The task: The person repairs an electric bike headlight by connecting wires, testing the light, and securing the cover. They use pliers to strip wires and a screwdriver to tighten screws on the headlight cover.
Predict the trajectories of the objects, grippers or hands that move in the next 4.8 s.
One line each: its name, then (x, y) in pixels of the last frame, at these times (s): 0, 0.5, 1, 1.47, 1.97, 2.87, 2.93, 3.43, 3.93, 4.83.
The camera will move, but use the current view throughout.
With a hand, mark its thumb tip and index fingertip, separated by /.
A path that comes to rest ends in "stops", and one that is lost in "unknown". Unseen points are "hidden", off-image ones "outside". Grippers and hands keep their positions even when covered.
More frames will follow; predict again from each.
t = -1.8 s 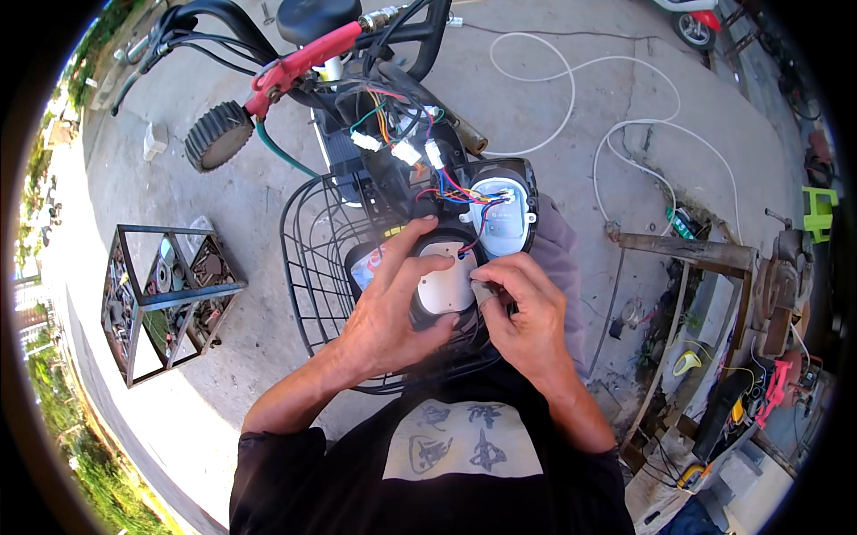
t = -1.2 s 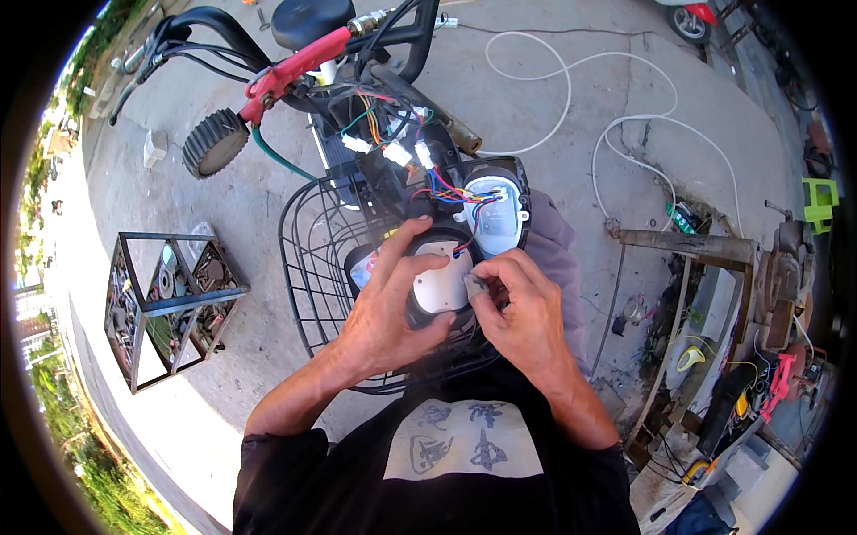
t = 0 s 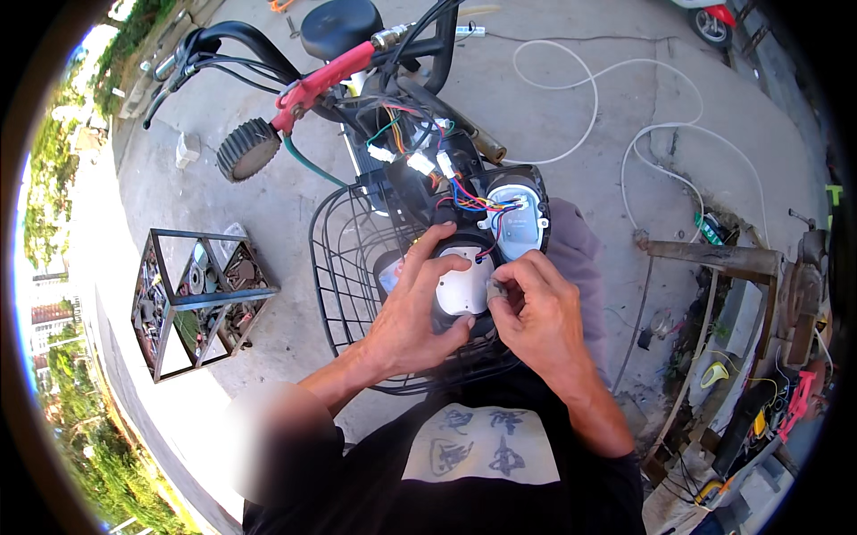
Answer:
black-handled screwdriver: hidden hidden hidden hidden (687, 533) (750, 502) (756, 498) (643, 346) (596, 290) (587, 283)
left hand: (462, 321)/(467, 262) (460, 319)/(464, 262) (459, 318)/(464, 262) (449, 310)/(456, 260) (433, 300)/(417, 241) (457, 299)/(462, 249) (456, 304)/(460, 252) (467, 312)/(467, 256) stops
right hand: (498, 295)/(503, 278) (498, 292)/(499, 282) (517, 297)/(517, 278) (602, 325)/(606, 312) (699, 470)/(709, 466) unknown

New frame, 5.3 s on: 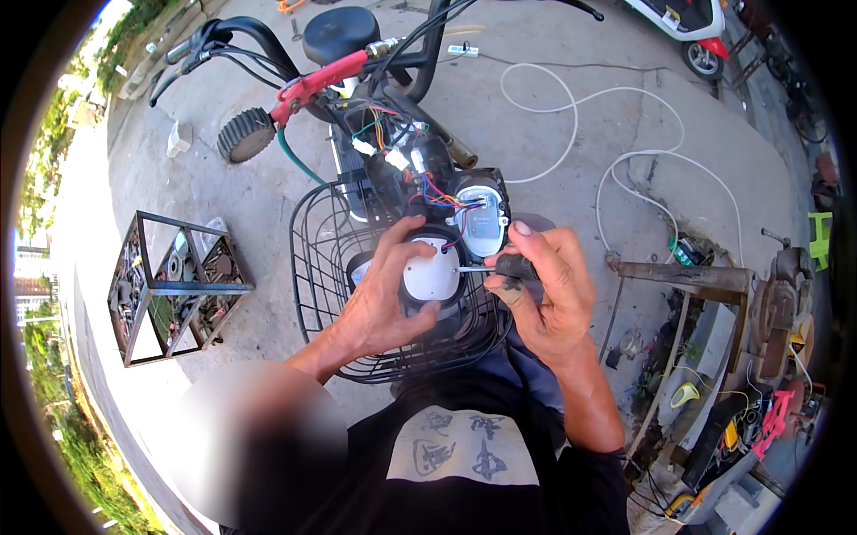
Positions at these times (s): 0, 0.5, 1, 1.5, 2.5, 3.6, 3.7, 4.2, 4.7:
black-handled screwdriver: (502, 267) (499, 261) (489, 268) (489, 265) (486, 272) (487, 272) (490, 276) (487, 278) (483, 275)
right hand: (489, 286)/(506, 225) (492, 275)/(505, 211) (479, 290)/(494, 214) (489, 278)/(502, 204) (477, 285)/(489, 204) (487, 287)/(487, 215) stops

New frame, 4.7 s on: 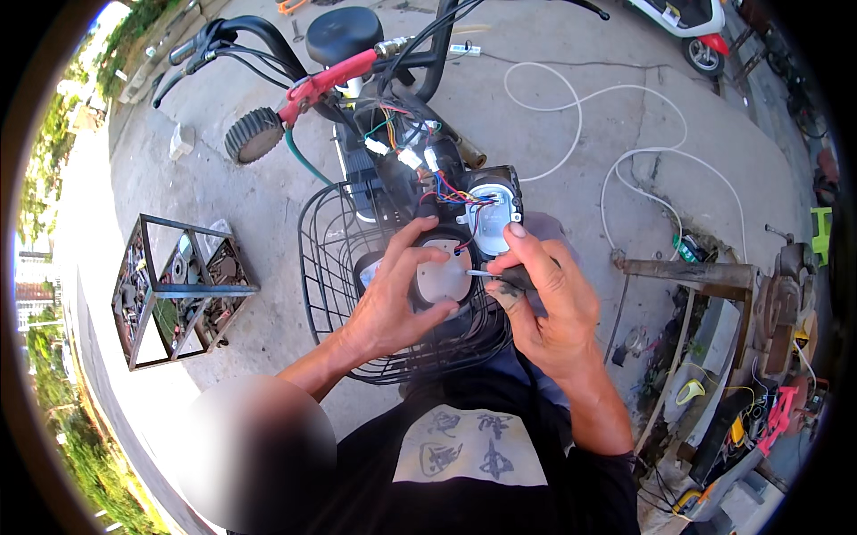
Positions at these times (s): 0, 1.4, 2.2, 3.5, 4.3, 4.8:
black-handled screwdriver: (503, 276) (690, 350) hidden (610, 333) hidden hidden
left hand: (447, 310)/(445, 257) (422, 296)/(422, 252) (427, 281)/(414, 213) (450, 303)/(441, 249) (453, 310)/(442, 247) (452, 313)/(442, 250)
right hand: (498, 285)/(506, 220) (665, 335)/(684, 322) (653, 529)/(655, 528) (577, 315)/(587, 307) (451, 285)/(439, 272) (450, 289)/(438, 275)

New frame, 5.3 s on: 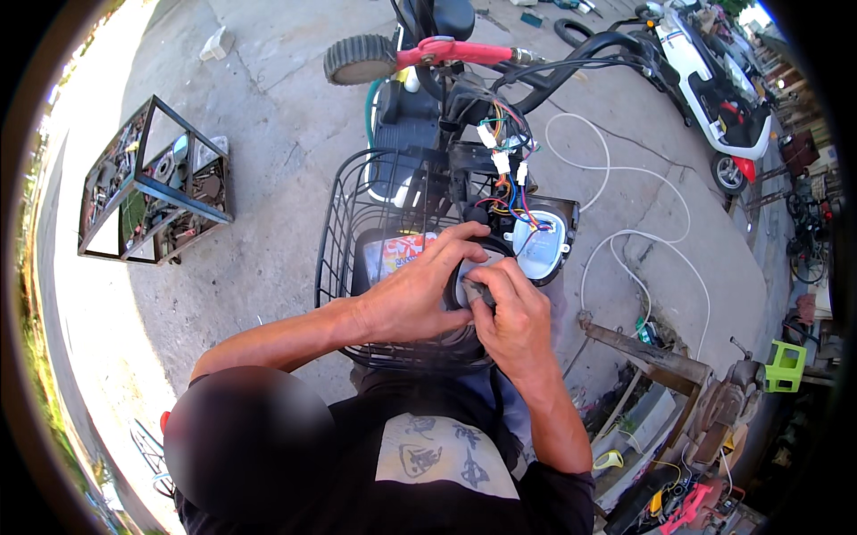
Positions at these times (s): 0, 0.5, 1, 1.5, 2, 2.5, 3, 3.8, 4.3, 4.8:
black-handled screwdriver: hidden hidden hidden hidden (568, 294) (544, 280) (536, 279) (515, 281) (507, 286) (508, 290)
left hand: (464, 315)/(483, 255) (464, 315)/(482, 257) (465, 315)/(482, 257) (464, 314)/(482, 256) (466, 320)/(481, 260) (467, 321)/(472, 272) (466, 319)/(472, 272) (467, 317)/(471, 269) (468, 314)/(473, 262) (471, 319)/(482, 252)
right hand: (473, 292)/(477, 278) (474, 294)/(472, 277) (474, 294)/(472, 277) (475, 294)/(472, 272) (592, 291)/(613, 254) (554, 282)/(577, 259) (539, 281)/(562, 256) (496, 297)/(523, 246) (494, 299)/(523, 242) (513, 297)/(511, 252)

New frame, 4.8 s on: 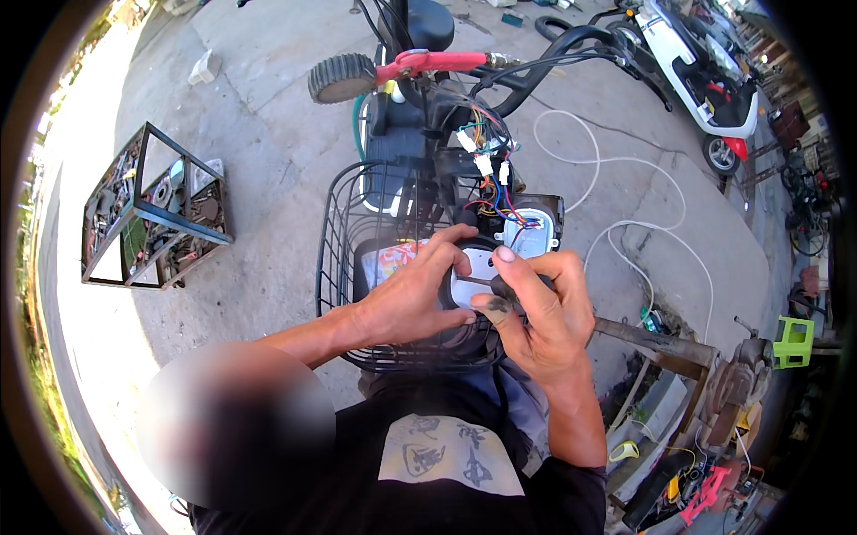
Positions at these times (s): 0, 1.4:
right hand: (503, 292)/(495, 249) (479, 298)/(487, 243)

